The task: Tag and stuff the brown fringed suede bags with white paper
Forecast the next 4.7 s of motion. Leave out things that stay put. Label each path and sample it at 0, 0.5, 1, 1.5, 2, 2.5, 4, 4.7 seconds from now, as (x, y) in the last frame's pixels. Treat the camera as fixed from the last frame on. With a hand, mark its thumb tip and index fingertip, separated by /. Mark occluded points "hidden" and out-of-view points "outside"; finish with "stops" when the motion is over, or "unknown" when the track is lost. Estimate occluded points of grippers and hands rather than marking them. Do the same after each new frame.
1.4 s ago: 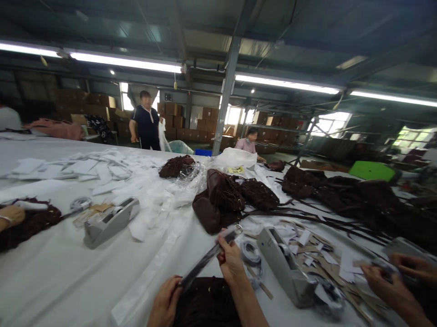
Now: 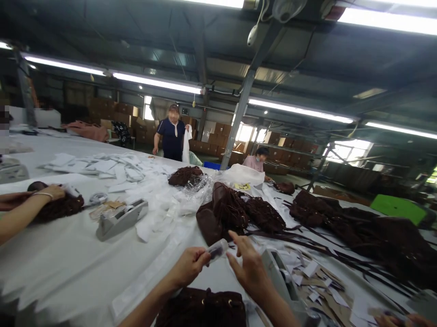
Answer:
paper-wrapped bag strap: (216, 250) (202, 256) (201, 256) (196, 257) (195, 269) (200, 264) (201, 266) (202, 279)
left hand: (213, 252)/(208, 266) (196, 261)/(189, 269) (197, 262)/(191, 263) (195, 258)/(191, 270) (195, 254)/(190, 268) (198, 256)/(200, 263) (202, 266)/(201, 270) (206, 280)/(205, 284)
right hand: (228, 250)/(227, 231) (211, 256)/(208, 251) (204, 256)/(206, 247) (198, 259)/(199, 250) (189, 266)/(190, 274) (194, 263)/(195, 263) unknown

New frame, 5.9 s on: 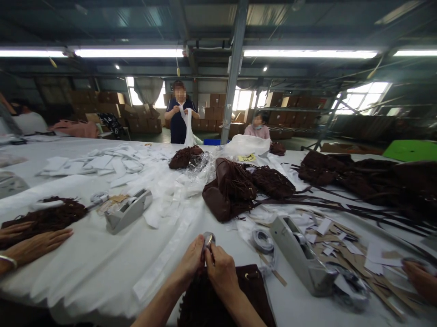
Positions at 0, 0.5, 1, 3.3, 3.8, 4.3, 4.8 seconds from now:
paper-wrapped bag strap: (208, 241) (211, 241) (211, 243) hidden (207, 250) (208, 246) (203, 247)
left hand: (206, 233)/(208, 246) (208, 240)/(213, 243) (214, 245)/(213, 252) unknown
right hand: (208, 249)/(205, 250) (211, 250)/(206, 255) (214, 250)/(213, 261) (215, 254)/(211, 254) unknown

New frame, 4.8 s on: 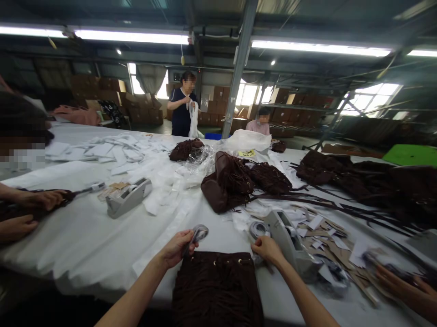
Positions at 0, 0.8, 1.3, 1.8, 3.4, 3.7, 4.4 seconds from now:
paper-wrapped bag strap: (199, 233) (202, 235) (208, 239) (208, 242) (209, 236) hidden hidden
thin brown cardboard strip: hidden (211, 243) (203, 234) (199, 233) (200, 230) (205, 236) (205, 237)
left hand: (196, 231)/(196, 238) (200, 233)/(202, 238) (204, 239)/(206, 243) (207, 243)/(204, 248) (211, 241)/(205, 246) (215, 247)/(206, 251) (207, 253)/(209, 257)
right hand: (254, 246)/(255, 249) (212, 243)/(210, 250) (207, 247)/(204, 240) (207, 243)/(203, 247) unknown

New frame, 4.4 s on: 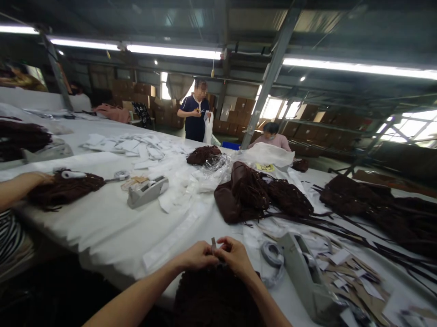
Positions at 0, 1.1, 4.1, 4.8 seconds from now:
left hand: (215, 262)/(216, 266) (213, 263)/(212, 267) (204, 235)/(204, 243) (207, 241)/(207, 250)
right hand: (216, 250)/(215, 243) (217, 256)/(213, 258) (295, 322)/outside (343, 289)/(334, 297)

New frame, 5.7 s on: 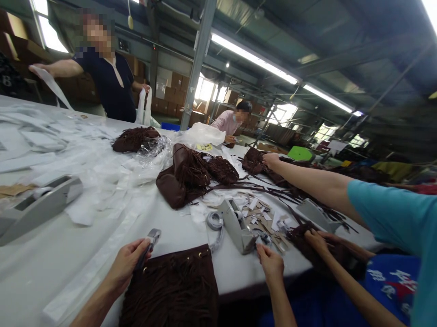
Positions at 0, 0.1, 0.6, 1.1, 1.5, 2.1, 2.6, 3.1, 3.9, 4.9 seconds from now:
paper-wrapped bag strap: (153, 237) (153, 236) (133, 240) (131, 242) (156, 237) (167, 242) (160, 241) (149, 237) (165, 243) (152, 229)
left hand: (151, 239)/(153, 245) (151, 239)/(153, 244) (153, 234)/(156, 245) (152, 238)/(154, 233) (162, 239)/(165, 242) (161, 239)/(161, 248) (155, 236)/(155, 250) (149, 237)/(154, 241) (155, 243)/(140, 223) (151, 209)/(150, 207)
right hand: (258, 242)/(256, 246) (261, 245)/(259, 249) (161, 250)/(158, 254) (154, 237)/(156, 245) (163, 238)/(163, 246) (164, 244)/(165, 246) (162, 239)/(163, 248) (154, 239)/(151, 235) (143, 250)/(138, 256) (218, 218)/(221, 226)

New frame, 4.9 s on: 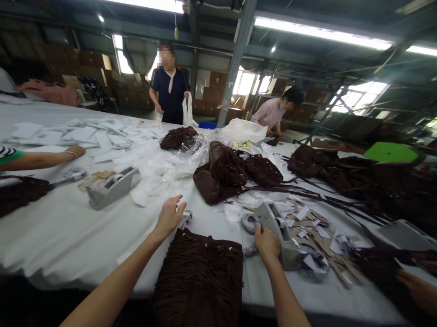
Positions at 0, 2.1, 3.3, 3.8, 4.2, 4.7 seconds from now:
brown fringed suede bag: (201, 280) (209, 281) (189, 283) (193, 282) (193, 282) (191, 275)
left hand: (189, 201)/(189, 199) (206, 291)/(207, 290) unknown
right hand: (256, 223)/(259, 232) (204, 241)/(202, 253) (201, 261)/(209, 236) (248, 247)/(248, 237) (231, 249)/(225, 252) (195, 239)/(197, 243)

